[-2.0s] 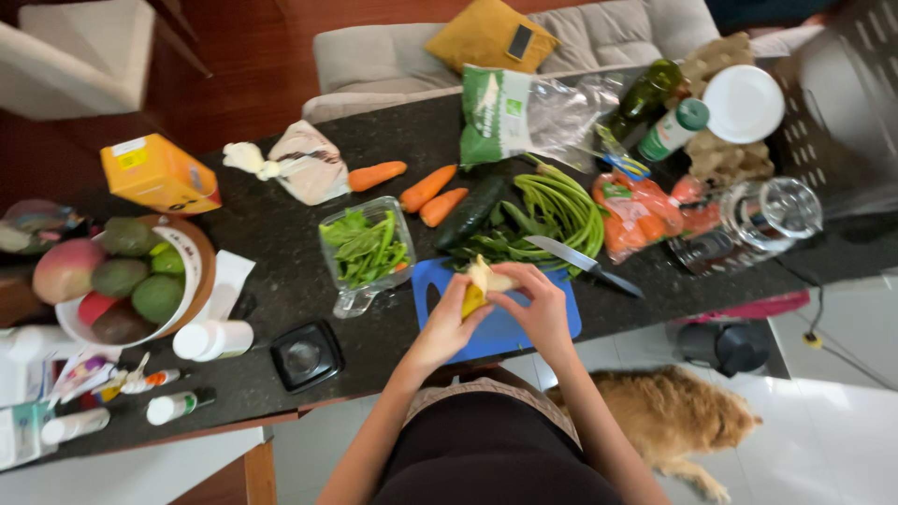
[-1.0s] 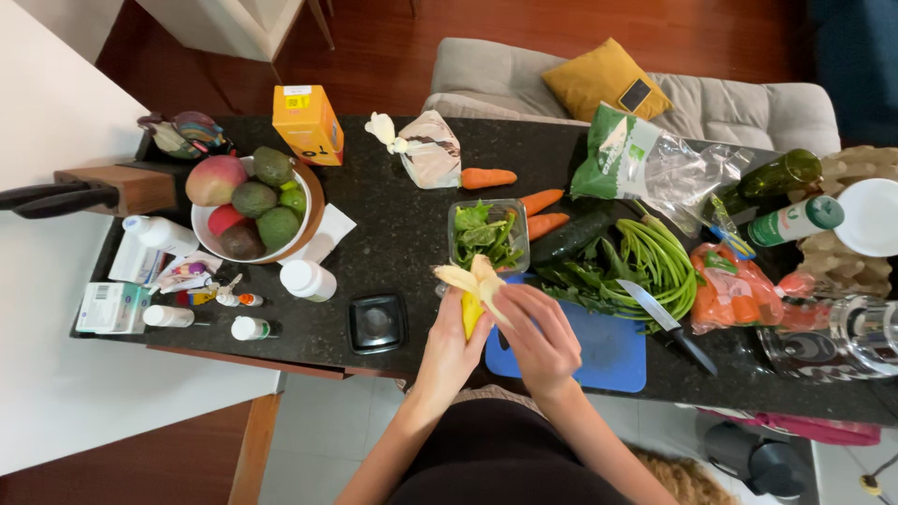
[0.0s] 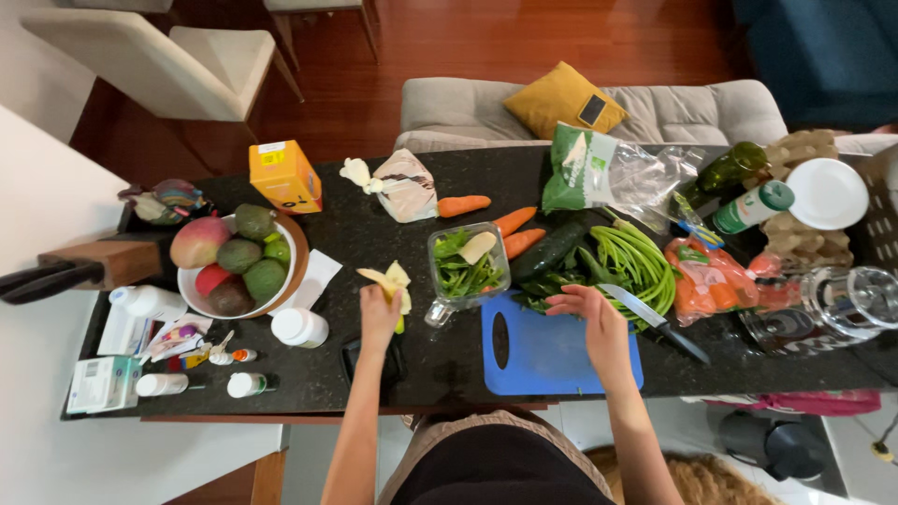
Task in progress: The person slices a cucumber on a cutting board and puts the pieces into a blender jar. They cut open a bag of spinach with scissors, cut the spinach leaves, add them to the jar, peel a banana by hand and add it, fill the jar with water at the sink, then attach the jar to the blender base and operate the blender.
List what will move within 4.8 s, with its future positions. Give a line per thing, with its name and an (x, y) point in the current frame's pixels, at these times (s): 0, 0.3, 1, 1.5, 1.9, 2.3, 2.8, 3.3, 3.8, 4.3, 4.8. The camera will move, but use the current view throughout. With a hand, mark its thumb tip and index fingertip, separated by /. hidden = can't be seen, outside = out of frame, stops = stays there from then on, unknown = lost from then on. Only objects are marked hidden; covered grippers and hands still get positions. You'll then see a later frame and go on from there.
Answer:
banana with yellow peel: (393, 289) (387, 292) (374, 299) (374, 299) (374, 299) (374, 299) hidden hidden hidden hidden hidden
peeled banana piece: (477, 247) (477, 247) (477, 247) (568, 288) (601, 465) outside outside outside outside outside outside
glass blender jar: (467, 264) (467, 264) (463, 262) (561, 293) (614, 395) outside outside outside outside outside outside
left hand: (399, 293)/(383, 287) (395, 297)/(373, 285) (414, 294)/(420, 318) (471, 286)/(465, 321) (521, 342)/(494, 375) (552, 430)/(517, 449) outside outside outside outside outside
right hand: (590, 290)/(565, 288) (589, 303)/(588, 276) (612, 326)/(611, 327) (604, 369)/(629, 307) (579, 381)/(603, 363) outside/(617, 502) outside outside outside outside outside

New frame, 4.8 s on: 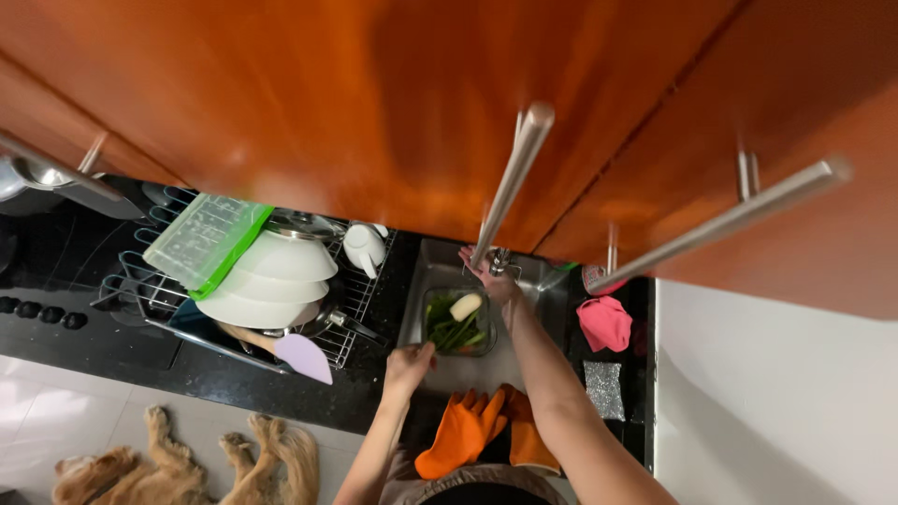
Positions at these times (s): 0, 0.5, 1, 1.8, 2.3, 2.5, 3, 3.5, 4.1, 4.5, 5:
peeled banana piece: (464, 306) (480, 262) (487, 259) (488, 238) (485, 240) (484, 241) (482, 242) (482, 242) (478, 244) stops
glass blender jar: (457, 323) (471, 276) (474, 272) (475, 249) (473, 250) (472, 250) (470, 252) stops
left hand: (430, 345)/(431, 364) (442, 292)/(441, 311) (446, 284)/(444, 305) (449, 256)/(446, 272) (448, 255)/(444, 271) (448, 255)/(445, 271) (446, 257)/(442, 273) (446, 259)/(439, 278) (443, 260)/(440, 273) stops
right hand: (478, 248)/(466, 239) (527, 198)/(500, 197) (497, 230)/(503, 213) (515, 252)/(513, 245) (508, 256)/(508, 246) (506, 256)/(507, 248) (504, 257)/(501, 239) stops

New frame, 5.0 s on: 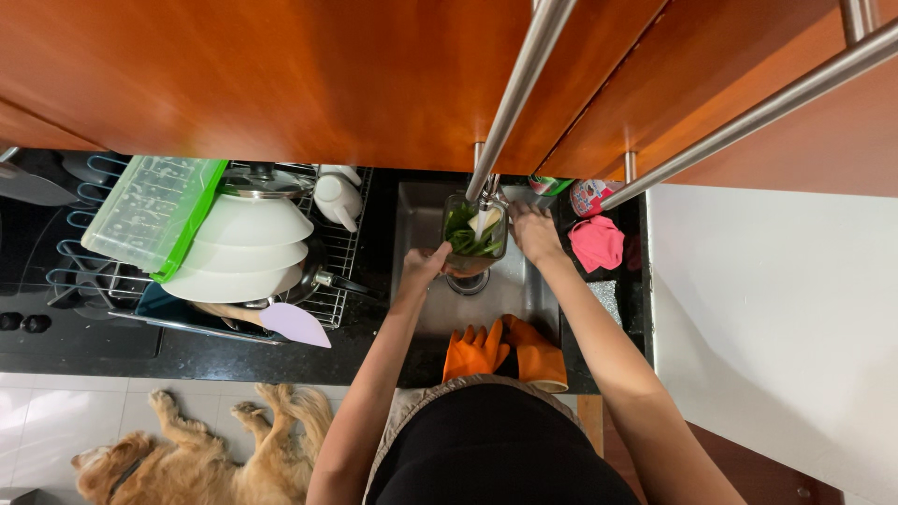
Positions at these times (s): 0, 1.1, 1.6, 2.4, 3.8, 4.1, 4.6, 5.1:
peeled banana piece: (485, 220) (489, 254) (479, 319) (362, 444) outside outside outside outside
glass blender jar: (474, 231) (476, 269) (466, 336) (347, 480) outside outside outside outside
left hand: (448, 246)/(447, 261) (447, 282)/(448, 299) (433, 357)/(435, 375) outside outside outside outside outside
right hand: (514, 228)/(512, 209) (486, 317)/(497, 255) (476, 387)/(486, 315) outside/(369, 441) outside outside outside outside

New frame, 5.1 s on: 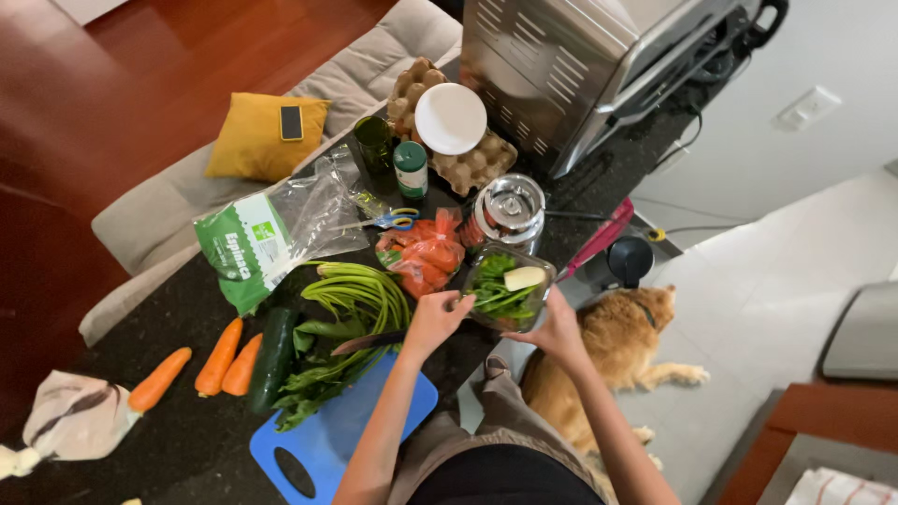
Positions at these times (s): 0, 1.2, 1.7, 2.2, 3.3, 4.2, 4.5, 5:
peeled banana piece: (523, 278) (490, 261) (490, 261) (490, 261) hidden hidden hidden hidden
glass blender jar: (507, 290) (465, 291) (465, 291) (465, 291) (465, 291) (496, 287) (538, 191) (531, 162)
black square blender lid: hidden outside outside (280, 343) (476, 281) (505, 258) (557, 153) (547, 125)
black-handled kitchen knife: (379, 339) (326, 402) (333, 376) (406, 341) stops
left hand: (471, 299)/(457, 310) outside outside (299, 357)/(284, 328) (480, 263)/(488, 237) (448, 289)/(451, 295) (486, 183)/(465, 200) (489, 171)/(468, 187)
right hand: (505, 333)/(530, 276) (302, 456)/(271, 444) (309, 424)/(291, 406) (471, 366)/(463, 344) (496, 293)/(502, 251) (505, 322)/(547, 241) (543, 227)/(607, 149) (529, 198)/(588, 123)

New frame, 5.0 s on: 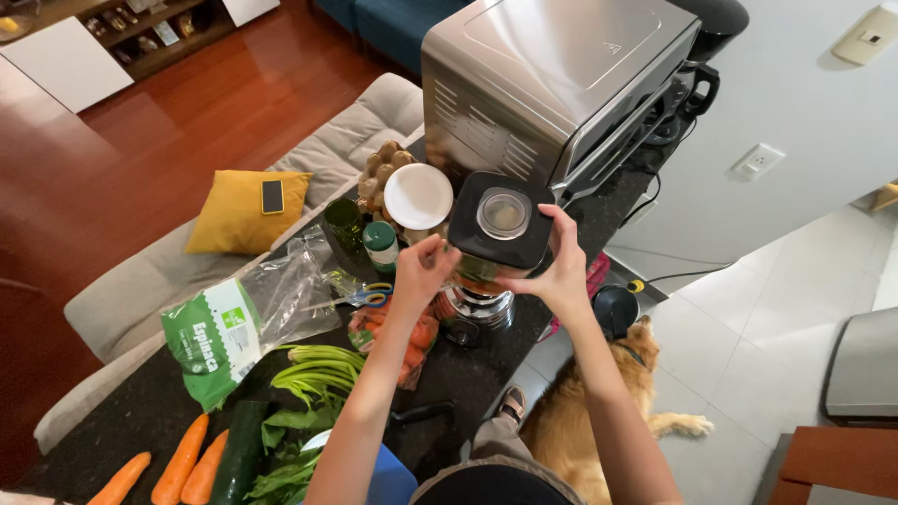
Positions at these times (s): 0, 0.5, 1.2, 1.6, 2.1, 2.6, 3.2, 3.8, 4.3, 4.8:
plastic bag of carrots: (398, 339) (398, 339) (398, 339) (404, 331) (395, 341) (377, 350) stops
left hand: (458, 252)/(439, 268) (439, 257)/(441, 227) (447, 242)/(455, 224) (428, 316)/(408, 263) (400, 373)/(407, 362) (559, 223)/(549, 174) (559, 249)/(539, 199) (543, 245)/(538, 194) stops
right hand: (496, 278)/(542, 207) (483, 280)/(533, 210) (477, 313)/(497, 264) (479, 310)/(501, 272) (486, 310)/(506, 265) (473, 356)/(470, 352) (472, 363)/(464, 351) (511, 277)/(558, 218) (499, 275)/(549, 218) (498, 276)/(548, 218)

